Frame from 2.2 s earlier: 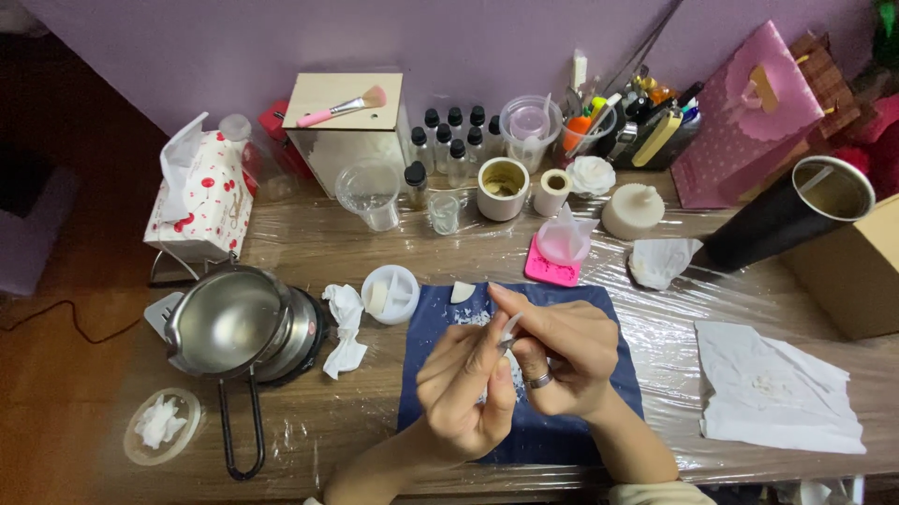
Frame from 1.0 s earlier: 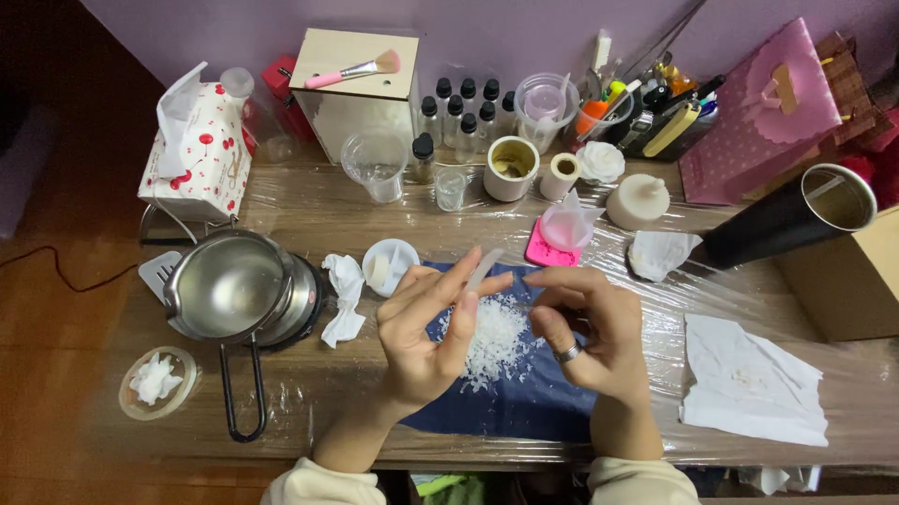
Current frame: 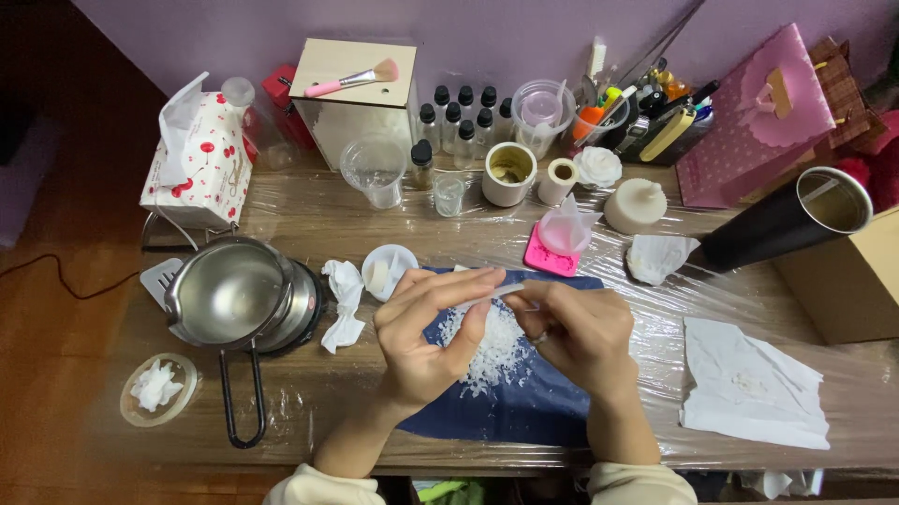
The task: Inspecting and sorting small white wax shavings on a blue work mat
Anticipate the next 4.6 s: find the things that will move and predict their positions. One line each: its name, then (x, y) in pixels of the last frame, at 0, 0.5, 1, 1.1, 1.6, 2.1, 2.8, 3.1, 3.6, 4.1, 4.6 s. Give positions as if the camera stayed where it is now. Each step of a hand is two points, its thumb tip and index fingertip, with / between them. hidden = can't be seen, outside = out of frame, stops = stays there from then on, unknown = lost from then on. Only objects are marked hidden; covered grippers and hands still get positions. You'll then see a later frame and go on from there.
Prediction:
thin translucent wax piece: (494, 293) (495, 305) (488, 277) (493, 274) (513, 288) (506, 293) (516, 291) (511, 294) (516, 292) (500, 298) (506, 287)
left hand: (486, 296)/(496, 290) (496, 302)/(505, 295) (488, 296)/(490, 254) (491, 295)/(491, 254) (497, 317)/(494, 272) (485, 317)/(487, 274) (499, 323)/(498, 279) (489, 318)/(486, 278) (497, 320)/(495, 275) (484, 319)/(480, 274) (486, 315)/(484, 270)
right hand: (517, 297)/(515, 297) (495, 325)/(494, 322) (533, 303)/(512, 281) (528, 302)/(515, 267) (535, 296)/(514, 264) (511, 306)/(505, 257) (535, 296)/(513, 264) (515, 311)/(504, 258) (532, 301)/(508, 266) (503, 318)/(501, 257) (532, 285)/(518, 264)

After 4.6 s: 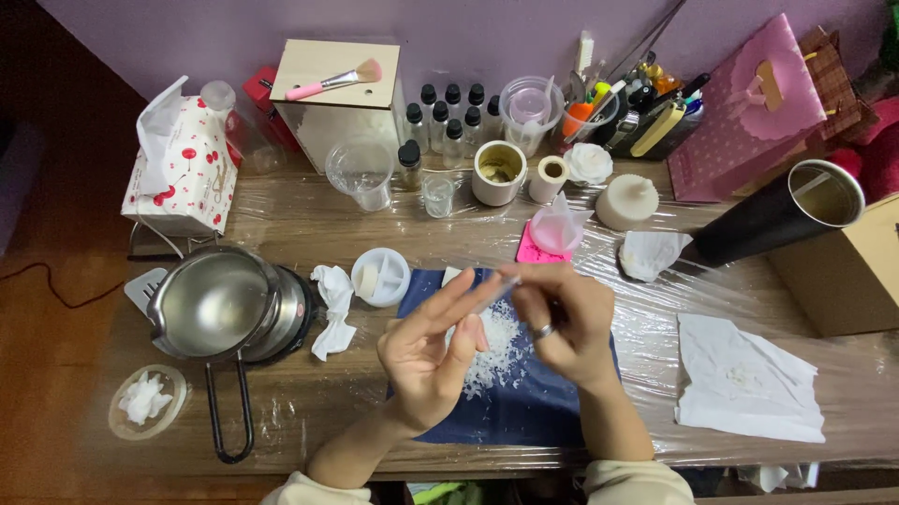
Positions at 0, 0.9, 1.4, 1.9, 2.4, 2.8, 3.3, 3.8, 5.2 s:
thin translucent wax piece: (494, 293) (469, 297) (480, 286) (473, 297) (473, 299) (479, 312) (481, 304) (482, 299) (485, 312)
small metal blade: hidden hidden hidden (496, 319) (497, 314) (498, 310) (499, 306) (498, 300) (497, 318)
left hand: (474, 322)/(472, 276) (473, 300)/(465, 273) (472, 290)/(491, 290) (474, 305)/(482, 292) (471, 308)/(483, 304) (470, 322)/(496, 308) (478, 318)/(497, 296) (484, 315)/(499, 287) (484, 327)/(492, 303)
right hand: (521, 290)/(507, 269) (508, 315)/(519, 317) (520, 308)/(512, 301) (502, 319)/(508, 328) (524, 321)/(522, 274) (499, 324)/(493, 281) (508, 307)/(500, 275) (509, 298)/(498, 270) (517, 318)/(498, 286)

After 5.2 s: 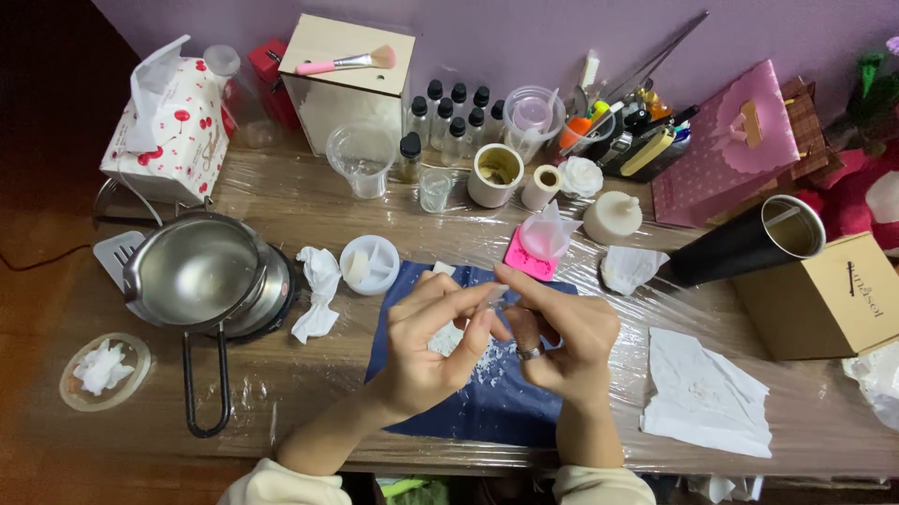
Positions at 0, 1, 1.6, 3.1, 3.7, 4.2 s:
thin translucent wax piece: (493, 296) (504, 299) (495, 290) (488, 270) (499, 272) (497, 281)
small metal blade: (499, 306) hidden (502, 300) (498, 289) (509, 287) (503, 294)
left hand: (490, 310)/(501, 288) (498, 307)/(511, 299) (485, 297)/(509, 282) (483, 285)/(502, 270) (488, 291)/(508, 269) (492, 305)/(499, 271)
right hand: (518, 308)/(503, 274) (556, 311)/(533, 283) (512, 301)/(513, 311) (506, 288)/(504, 293) (513, 289)/(514, 270) (522, 292)/(506, 264)

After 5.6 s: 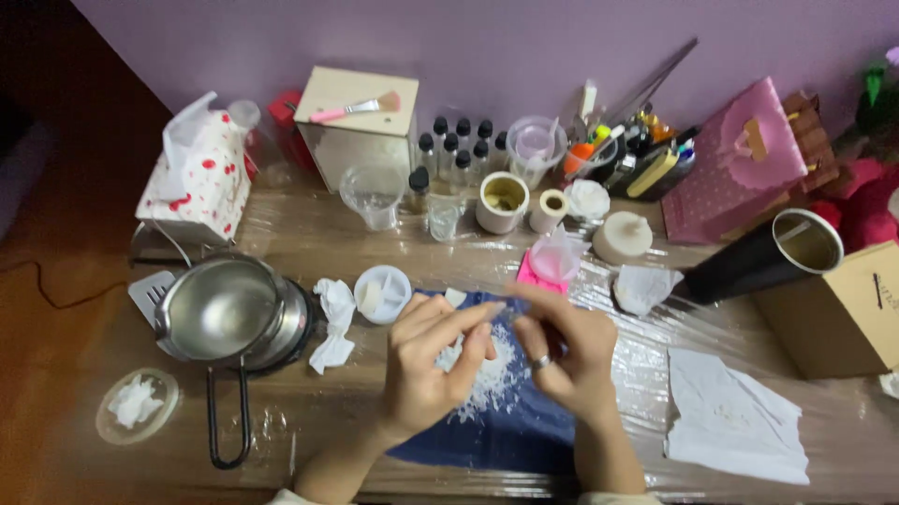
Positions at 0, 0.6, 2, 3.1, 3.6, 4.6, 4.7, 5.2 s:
thin translucent wax piece: (492, 311) (507, 350) (493, 354) (486, 347) (490, 322) (483, 335) stops
small metal blade: hidden hidden (511, 359) hidden (508, 347) (491, 345) stops
left hand: (489, 326)/(503, 308) (498, 344)/(505, 336) (494, 361)/(496, 349) (494, 350)/(512, 341) (473, 326)/(489, 314) (486, 349)/(492, 329) stops
right hand: (520, 323)/(508, 292) (519, 354)/(518, 346) (522, 360)/(517, 344) (524, 350)/(516, 346) (524, 349)/(513, 324) (505, 344)/(494, 320) stops

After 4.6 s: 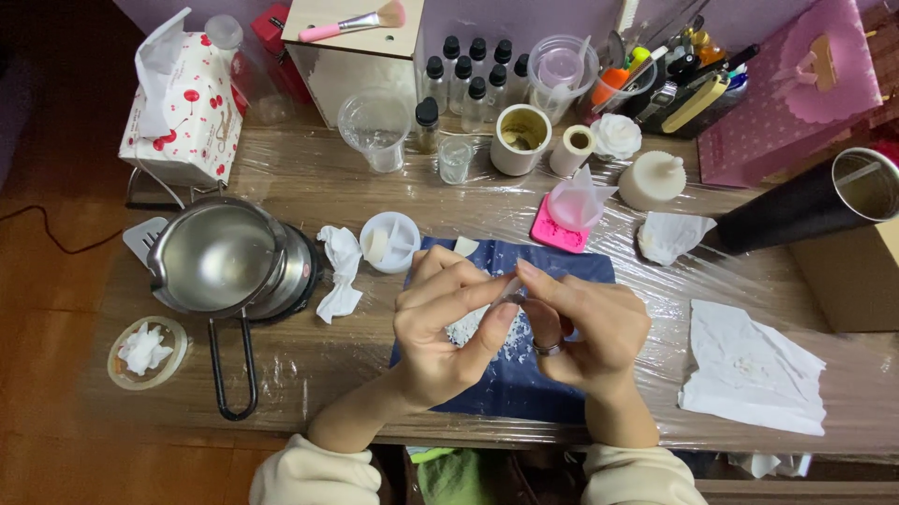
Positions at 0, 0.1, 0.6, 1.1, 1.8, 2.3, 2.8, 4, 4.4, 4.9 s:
left hand: (512, 304)/(519, 281) (511, 304)/(520, 283) (515, 306)/(522, 289) (517, 307)/(524, 289) (507, 304)/(524, 285) (504, 304)/(520, 276) (506, 302)/(523, 271) (508, 309)/(523, 290) (512, 311)/(526, 294) (510, 315)/(521, 306)
right hand: (531, 297)/(520, 271) (531, 298)/(518, 273) (534, 298)/(519, 276) (536, 297)/(518, 277) (557, 303)/(524, 266) (554, 290)/(519, 267) (553, 286)/(521, 266) (552, 297)/(523, 272) (553, 303)/(523, 273) (548, 297)/(519, 281)

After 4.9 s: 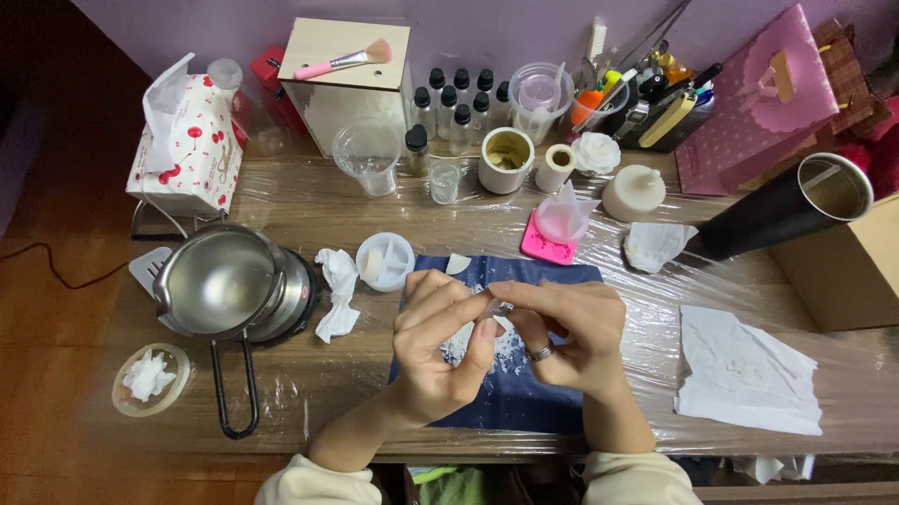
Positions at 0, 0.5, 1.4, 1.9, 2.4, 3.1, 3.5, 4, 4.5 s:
left hand: (488, 319)/(500, 312) (489, 318)/(501, 306) (489, 313)/(501, 333) (493, 312)/(501, 322) (494, 311)/(498, 303) (495, 316)/(498, 310) (495, 320)/(501, 312) (504, 324)/(504, 325) (502, 323)/(508, 312)
right hand: (527, 303)/(498, 289) (531, 321)/(498, 284) (536, 324)/(496, 287) (542, 326)/(497, 288) (535, 324)/(497, 288) (536, 315)/(497, 292) (539, 326)/(499, 291) (545, 320)/(501, 295) (548, 313)/(508, 293)

